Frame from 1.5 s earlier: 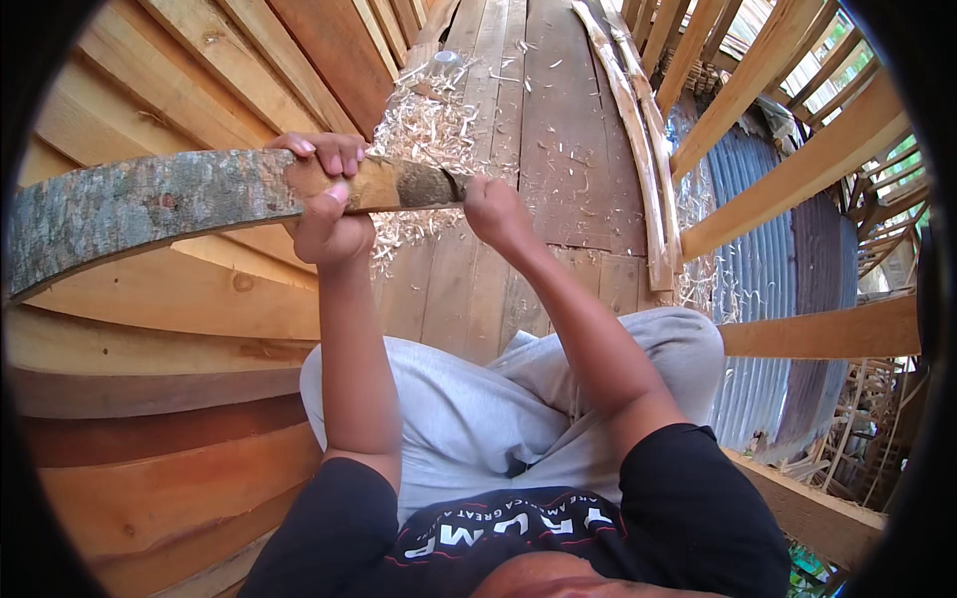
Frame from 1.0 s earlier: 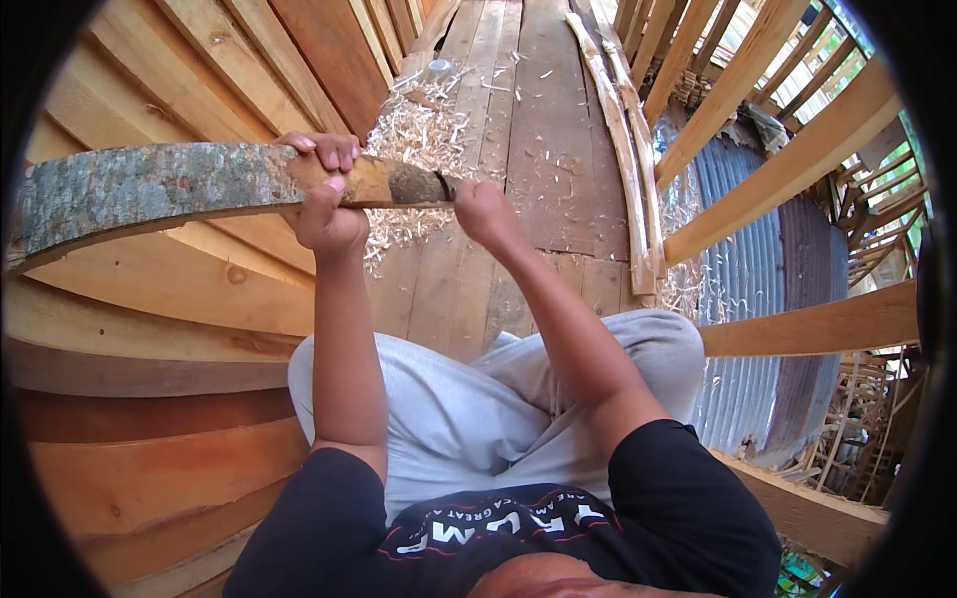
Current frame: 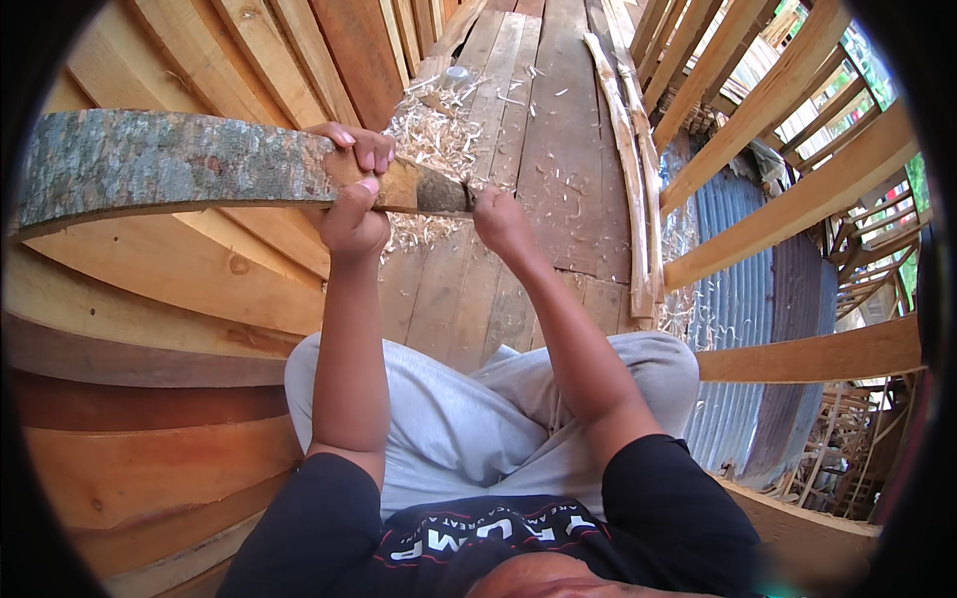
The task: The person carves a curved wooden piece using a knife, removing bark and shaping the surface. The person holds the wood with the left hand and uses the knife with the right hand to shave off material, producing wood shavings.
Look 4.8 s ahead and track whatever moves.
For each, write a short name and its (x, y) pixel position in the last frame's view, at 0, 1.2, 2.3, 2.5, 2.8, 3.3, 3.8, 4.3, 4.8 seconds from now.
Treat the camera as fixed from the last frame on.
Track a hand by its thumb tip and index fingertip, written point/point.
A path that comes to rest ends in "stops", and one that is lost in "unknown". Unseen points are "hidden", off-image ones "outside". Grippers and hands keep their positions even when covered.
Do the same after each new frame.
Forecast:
bark-covered wooden plank with pointed end: (254, 164) (243, 169) (238, 168) (242, 171) (240, 166) (253, 177) (260, 190) (261, 194) (263, 197)
carving knife: (468, 194) (500, 214) (471, 192) (474, 192) (474, 184) (481, 195) (459, 196) stops
left hand: (367, 192)/(343, 138) (358, 194)/(335, 142) (374, 193)/(351, 142) (375, 195)/(351, 143) (375, 192)/(350, 139) (375, 199)/(348, 150) (367, 210)/(342, 158) unknown
right hand: (489, 190)/(487, 214) (498, 210)/(508, 222) (473, 194)/(475, 220) (474, 196)/(473, 220) (482, 201)/(483, 230) (501, 201)/(497, 229) (483, 191)/(482, 220) stops

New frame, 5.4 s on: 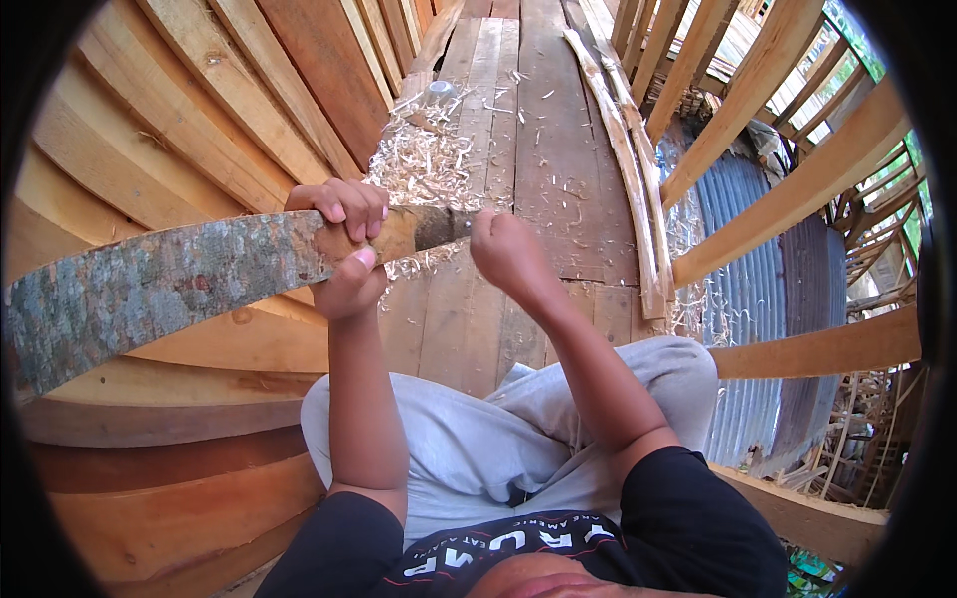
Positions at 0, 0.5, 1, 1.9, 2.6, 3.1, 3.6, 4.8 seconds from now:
bark-covered wooden plank with pointed end: (254, 257) (261, 261) (263, 258) (274, 250) (274, 251) (271, 253) (268, 254) (244, 258)
carving knife: (456, 221) (449, 220) (436, 209) (478, 216) (467, 219) (461, 221) (458, 219) (445, 215)
left hand: (363, 263)/(330, 212) (366, 265)/(335, 216) (367, 259)/(332, 211) (369, 260)/(329, 207) (365, 262)/(328, 210) (367, 263)/(333, 212) (368, 256)/(331, 209) (340, 218)/(233, 211)

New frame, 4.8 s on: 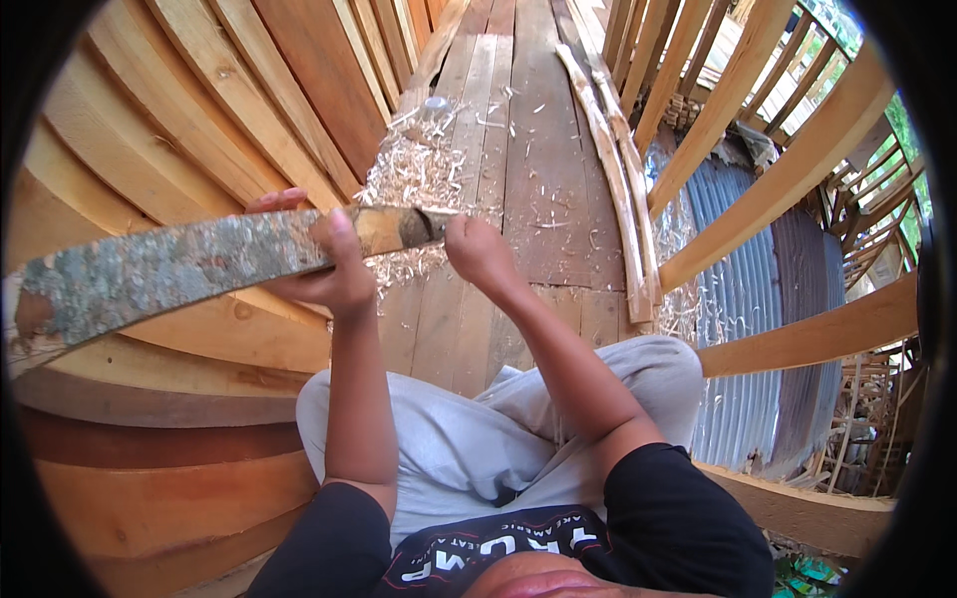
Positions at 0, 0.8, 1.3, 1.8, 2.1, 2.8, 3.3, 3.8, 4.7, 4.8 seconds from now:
bark-covered wooden plank with pointed end: (247, 251) (239, 237) (257, 186) (259, 185) (229, 179) (250, 197) (240, 205) (242, 205) (234, 209) (230, 216)
carving knife: (431, 223) (491, 198) (452, 210) (430, 192) (413, 185) (436, 203) (415, 191) (441, 186) (420, 198) (425, 212)
left hand: (331, 219)/(238, 210) (338, 192)/(341, 190) (343, 154)/(341, 154) (327, 150)/(326, 145) (305, 148)/(305, 145) (321, 157)/(318, 156) (307, 165)/(304, 164) (297, 169)/(301, 167) (280, 175)/(281, 172) (282, 174)/(280, 171)
right hand: (458, 216)/(460, 242) (502, 194)/(504, 224) (464, 205)/(465, 240) (461, 190)/(458, 226) (452, 188)/(452, 217) (455, 187)/(456, 221) (453, 189)/(457, 219) (457, 185)/(456, 211) (452, 200)/(456, 227) (455, 199)/(458, 224)

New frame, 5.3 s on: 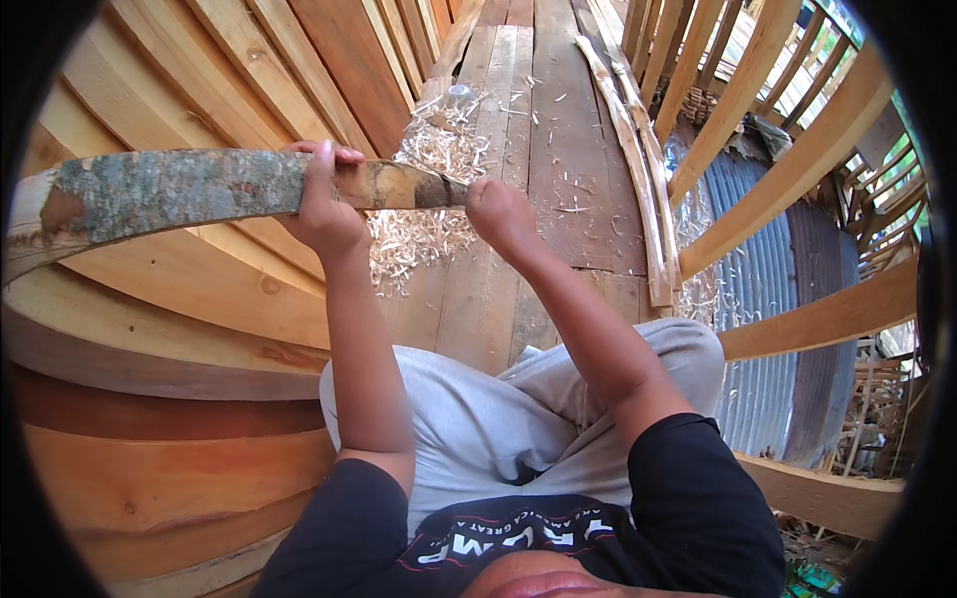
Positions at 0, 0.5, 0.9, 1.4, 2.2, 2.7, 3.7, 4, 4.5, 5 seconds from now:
bark-covered wooden plank with pointed end: (262, 182) (261, 191) (263, 176) (235, 146) (274, 159) (284, 168) (293, 186) stops
carving knife: (453, 190) (453, 183) (453, 178) (445, 165) (501, 196) (534, 249) (466, 200) (464, 190) (509, 183) (457, 190)
left hand: (324, 149)/(318, 148) (334, 150)/(329, 149) (342, 142)/(334, 146) (331, 132)/(327, 136) (337, 132)/(340, 133) (338, 134)/(340, 136) (314, 148)/(315, 145) (314, 147)/(318, 146) (319, 153)/(325, 153) (316, 152)/(321, 153)
right hand: (480, 182)/(483, 202) (497, 163)/(499, 176) (473, 161)/(483, 186) (486, 192)/(489, 201) (521, 189)/(535, 213) (554, 247)/(557, 245) (490, 189)/(496, 223) (491, 184)/(499, 214) (525, 175)/(527, 201) (498, 189)/(503, 217)

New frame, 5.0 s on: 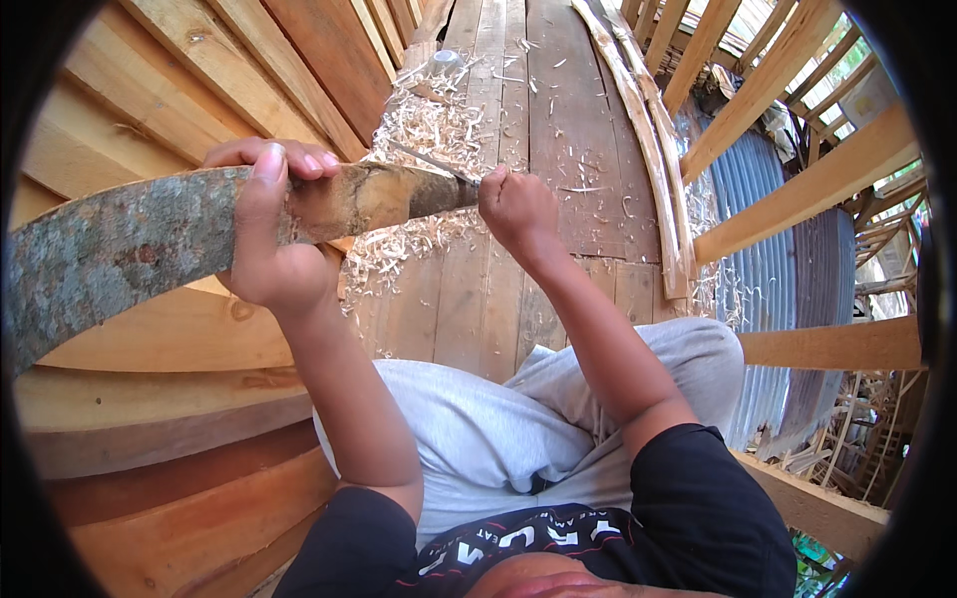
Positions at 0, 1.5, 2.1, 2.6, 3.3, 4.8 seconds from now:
bark-covered wooden plank with pointed end: (235, 218) (231, 232) (234, 229) (216, 224) (241, 236) (245, 236)
carving knife: (455, 172) (498, 161) (466, 189) (457, 169) (479, 162) (525, 150)
left hand: (262, 163)/(271, 161) (258, 174)/(261, 169) (253, 169)/(257, 159) (263, 163)/(262, 160) (260, 186)/(267, 175) (255, 188)/(268, 174)
right hand: (503, 170)/(509, 202) (515, 169)/(517, 185) (496, 177)/(496, 208) (506, 173)/(511, 196) (501, 175)/(496, 200) (516, 163)/(525, 187)

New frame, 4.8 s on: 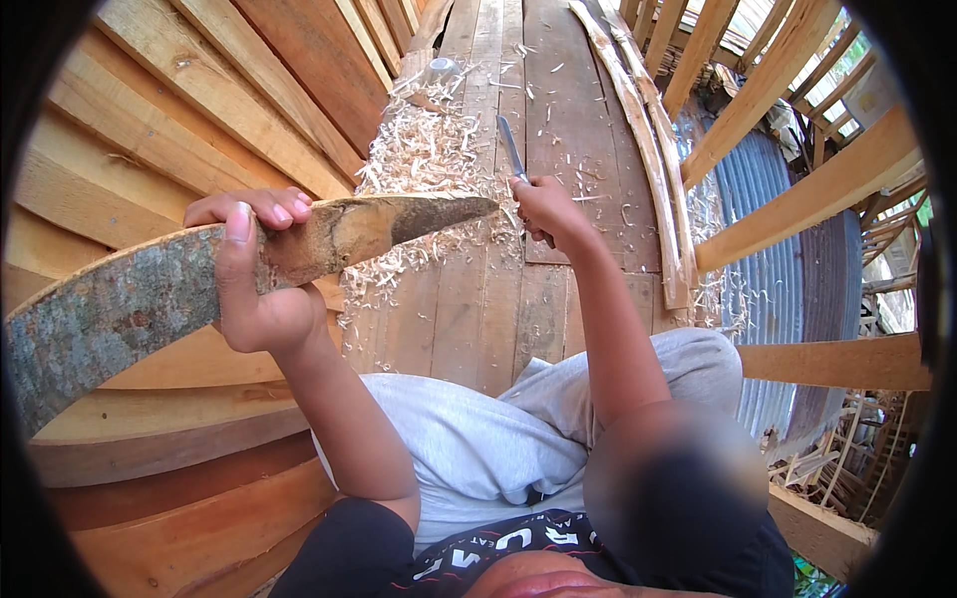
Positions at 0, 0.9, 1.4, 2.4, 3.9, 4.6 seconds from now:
bark-covered wooden plank with pointed end: (224, 272) (211, 380) (193, 386) (197, 394) (202, 388) (201, 400)
carving knife: (516, 161) (495, 167) (482, 232) (435, 247) (441, 204) (416, 259)
pile of wood shavings: (419, 170) (435, 190) (427, 189) (413, 191) (395, 188) (405, 184)
left hand: (230, 226)/(242, 211) (131, 410)/(134, 382) (121, 400)/(124, 366) (118, 434)/(119, 406) (121, 413)/(122, 394) (128, 433)/(123, 416)
right hand: (506, 174)/(517, 199) (510, 191)/(511, 185) (511, 234)/(503, 225) (466, 257)/(461, 251) (479, 201)/(468, 194) (451, 256)/(439, 251)

